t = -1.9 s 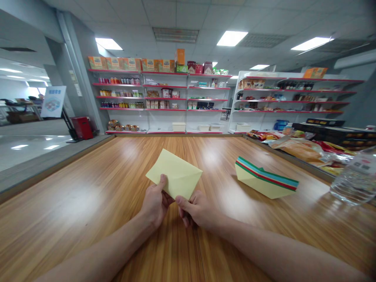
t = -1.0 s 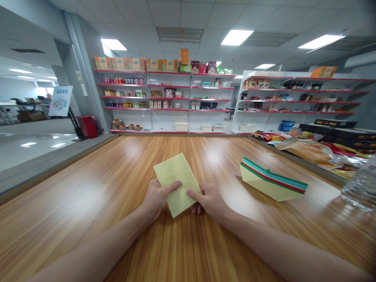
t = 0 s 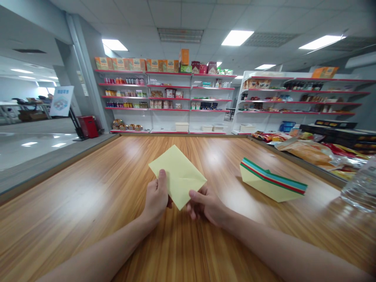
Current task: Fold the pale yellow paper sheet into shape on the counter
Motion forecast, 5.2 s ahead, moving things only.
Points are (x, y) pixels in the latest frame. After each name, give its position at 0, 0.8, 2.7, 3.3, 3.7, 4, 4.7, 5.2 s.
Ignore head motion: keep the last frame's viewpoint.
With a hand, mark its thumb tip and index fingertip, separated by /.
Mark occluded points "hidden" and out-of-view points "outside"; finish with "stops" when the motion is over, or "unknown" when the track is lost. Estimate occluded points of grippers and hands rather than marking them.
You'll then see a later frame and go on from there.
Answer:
pale yellow folded paper: (177, 175) (183, 179) (161, 203) (181, 177) (187, 189) (190, 191) stops
left hand: (167, 172)/(173, 192) (186, 186)/(181, 212) (167, 175)/(168, 190) (172, 175)/(185, 176) (188, 197)/(192, 193) (190, 199)/(194, 196) (181, 182)/(181, 194) (180, 178)/(181, 194)
right hand: (189, 192)/(186, 202) (186, 202)/(184, 199) (184, 222)/(183, 222) (194, 184)/(201, 198) (199, 180)/(198, 196) (202, 176)/(203, 195) (201, 176)/(202, 197) (194, 185)/(195, 210)

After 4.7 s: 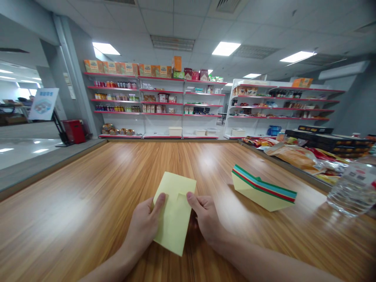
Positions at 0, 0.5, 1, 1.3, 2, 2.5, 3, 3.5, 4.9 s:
pale yellow folded paper: (173, 211) (174, 211) (173, 209) (172, 206) (167, 197) (166, 196) (176, 199) (171, 196) (169, 195)
left hand: (167, 198)/(167, 211) (165, 193)/(167, 212) (164, 196)/(161, 209) (173, 208)/(174, 204) (172, 204)/(171, 198) (171, 203)/(171, 199) (178, 214)/(167, 184) (178, 221)/(166, 184) (150, 199)/(150, 186)
right hand: (188, 191)/(190, 215) (180, 203)/(182, 232) (180, 201)/(182, 231) (180, 202)/(184, 226) (174, 215)/(178, 242) (175, 211)/(182, 235) (184, 199)/(190, 217) (179, 205)/(174, 212) (189, 193)/(182, 186)

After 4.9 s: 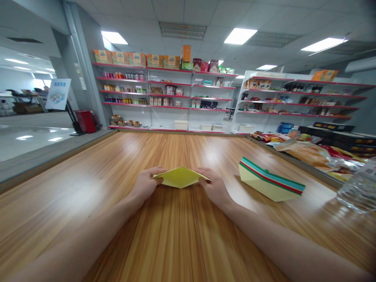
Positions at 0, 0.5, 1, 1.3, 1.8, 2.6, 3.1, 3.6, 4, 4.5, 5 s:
pale yellow folded paper: (181, 178) (174, 181) (173, 187) (172, 188) (173, 188) (168, 196) (172, 188) (169, 197) (158, 224) (164, 222) (166, 225)
left hand: (164, 180)/(164, 169) (159, 187)/(166, 176) (158, 208)/(171, 181) (176, 209)/(184, 186) (173, 207)/(181, 184) (172, 193)/(158, 204) (174, 188)/(168, 195) (173, 195)/(172, 199) (184, 202)/(183, 211) (190, 196)/(193, 206) (190, 199)/(197, 196)
right hand: (200, 178)/(193, 171) (194, 190)/(183, 178) (190, 204)/(181, 185) (189, 204)/(180, 186) (186, 203)/(179, 186) (191, 183)/(192, 189) (194, 177)/(192, 181) (192, 182)/(188, 189) (192, 183)/(193, 196) (193, 181)/(190, 182) (188, 188)/(191, 203)

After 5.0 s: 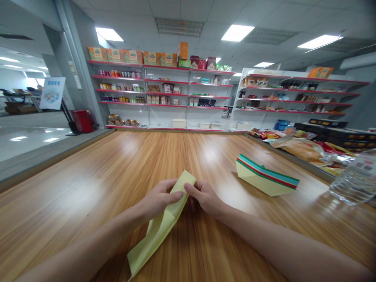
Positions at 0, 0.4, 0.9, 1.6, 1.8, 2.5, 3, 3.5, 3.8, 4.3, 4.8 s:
pale yellow folded paper: (164, 220) (163, 222) (163, 225) (177, 201) (175, 205) (171, 190) (177, 182) (174, 184) stops
left hand: (187, 194)/(194, 191) (186, 193)/(188, 200) (186, 195)/(184, 205) (172, 177)/(171, 173) (173, 185)/(170, 174) (189, 217)/(190, 207) (168, 192)/(169, 196) (161, 188)/(164, 187) (160, 184)/(157, 189) (161, 183)/(157, 189) (160, 185)/(154, 191)
right hand: (185, 184)/(188, 199) (187, 182)/(190, 201) (187, 182)/(191, 200) (195, 174)/(183, 186) (185, 186)/(180, 184) (191, 197)/(184, 198) (191, 188)/(188, 191) (192, 183)/(190, 183) (194, 182)/(192, 182) (194, 180)/(194, 182) (194, 182)/(196, 184)

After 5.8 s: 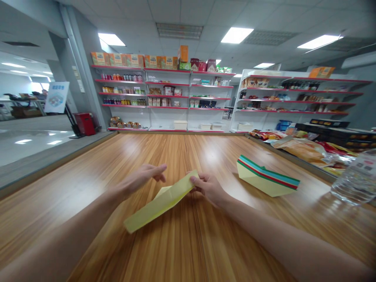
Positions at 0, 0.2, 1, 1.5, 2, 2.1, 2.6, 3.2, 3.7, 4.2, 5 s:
pale yellow folded paper: (164, 201) (155, 228) (174, 224) (174, 227) (172, 235) (173, 236) (172, 237) (173, 235) stops
right hand: (192, 177)/(187, 183) (183, 191)/(182, 197) (189, 183)/(193, 194) (190, 186)/(192, 203) (190, 187)/(194, 205) (190, 188)/(194, 206) (189, 191)/(196, 207) (189, 198)/(195, 212) (190, 191)/(194, 207) (189, 189)/(193, 207) (188, 192)/(191, 209)

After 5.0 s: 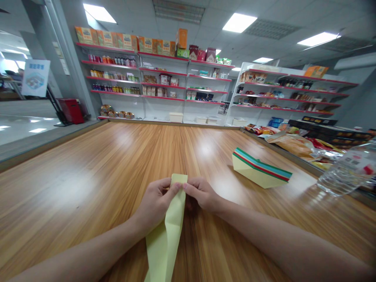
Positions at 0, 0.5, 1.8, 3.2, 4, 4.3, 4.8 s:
left hand: (183, 184)/(185, 194) (182, 184)/(184, 193) (182, 184)/(184, 195) (186, 188)/(190, 205) (186, 190)/(194, 203) (186, 188)/(192, 203) (183, 187)/(182, 203)
right hand: (183, 183)/(186, 201) (185, 179)/(188, 195) (183, 188)/(186, 199) (182, 184)/(190, 205) (187, 176)/(190, 201) (185, 183)/(189, 205) (183, 195)/(187, 209)

